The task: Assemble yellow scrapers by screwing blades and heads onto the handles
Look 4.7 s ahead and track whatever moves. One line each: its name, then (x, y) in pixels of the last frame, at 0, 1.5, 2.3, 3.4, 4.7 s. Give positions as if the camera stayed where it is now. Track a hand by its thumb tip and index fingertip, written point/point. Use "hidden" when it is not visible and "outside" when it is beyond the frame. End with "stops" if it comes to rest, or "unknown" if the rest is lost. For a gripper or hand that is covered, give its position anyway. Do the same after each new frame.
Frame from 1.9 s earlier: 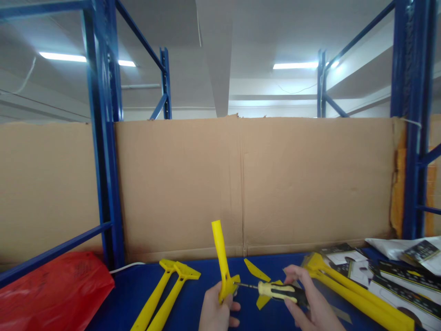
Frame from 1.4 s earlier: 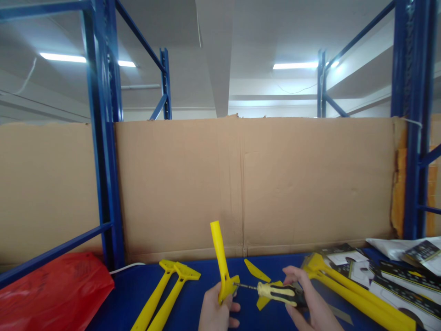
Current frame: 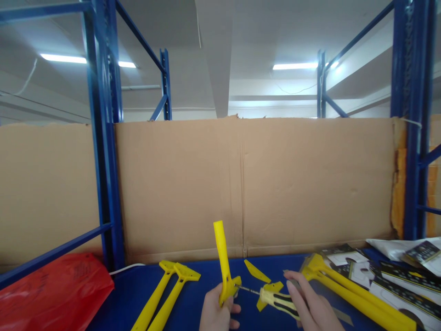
left hand: (238, 295)/(236, 284) (232, 303)/(231, 282) (230, 306)/(235, 285) (231, 304)/(231, 284) (233, 300)/(233, 282)

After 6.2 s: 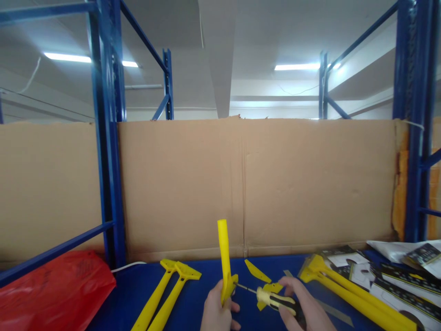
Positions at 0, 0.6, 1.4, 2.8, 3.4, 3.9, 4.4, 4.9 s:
yellow and black screwdriver: hidden (273, 295) hidden (262, 322) stops
yellow scraper with blade: (226, 264) (227, 264) (228, 261) (236, 257) (267, 266) (271, 288) (307, 263) (335, 282)
left hand: (229, 298)/(224, 280) (231, 298)/(229, 280) (237, 289)/(232, 276) (242, 278)/(236, 275) (254, 285)/(253, 290) (240, 269)/(245, 282) (191, 282)/(198, 274) (181, 291)/(191, 277)

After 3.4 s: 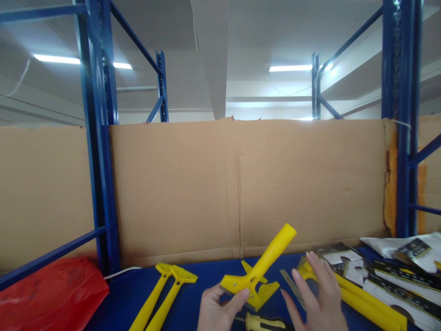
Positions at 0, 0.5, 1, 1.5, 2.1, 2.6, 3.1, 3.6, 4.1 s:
yellow scraper with blade: (262, 267) (266, 288) (302, 262) (329, 280) (345, 287) stops
yellow scraper handle: (170, 299) (170, 299) (164, 307) (174, 301) (191, 289) (199, 280) (203, 281) (216, 287) (231, 300)
metal scraper blade: (325, 309) (325, 309) (325, 309) (325, 309) hidden hidden hidden (299, 301) (286, 279)
left hand: (249, 287)/(248, 291) (235, 271)/(241, 283) (187, 286)/(194, 278) (176, 296)/(187, 281) (186, 288)/(197, 262) (200, 273)/(203, 262) (208, 269)/(205, 263) (219, 273)/(221, 278) (239, 279)/(233, 293)
right hand: (294, 281)/(294, 270) (287, 290)/(273, 276) (326, 287)/(300, 254) (341, 288)/(322, 265) (309, 278)/(297, 267) (306, 294)/(290, 283) (323, 303)/(299, 291) (289, 284)/(294, 295) (288, 277)/(284, 279)

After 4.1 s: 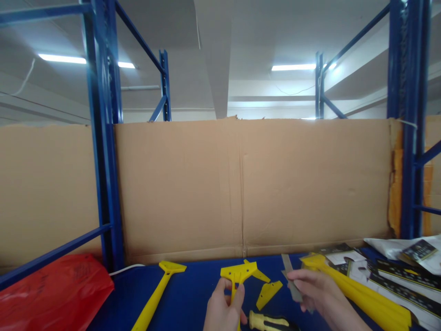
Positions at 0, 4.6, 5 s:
yellow scraper handle: (235, 298) (270, 315) (276, 308)
metal scraper blade: (291, 278) (251, 285) (258, 276)
left hand: (242, 278)/(236, 291) (249, 276)/(242, 285) (245, 276)/(242, 291)

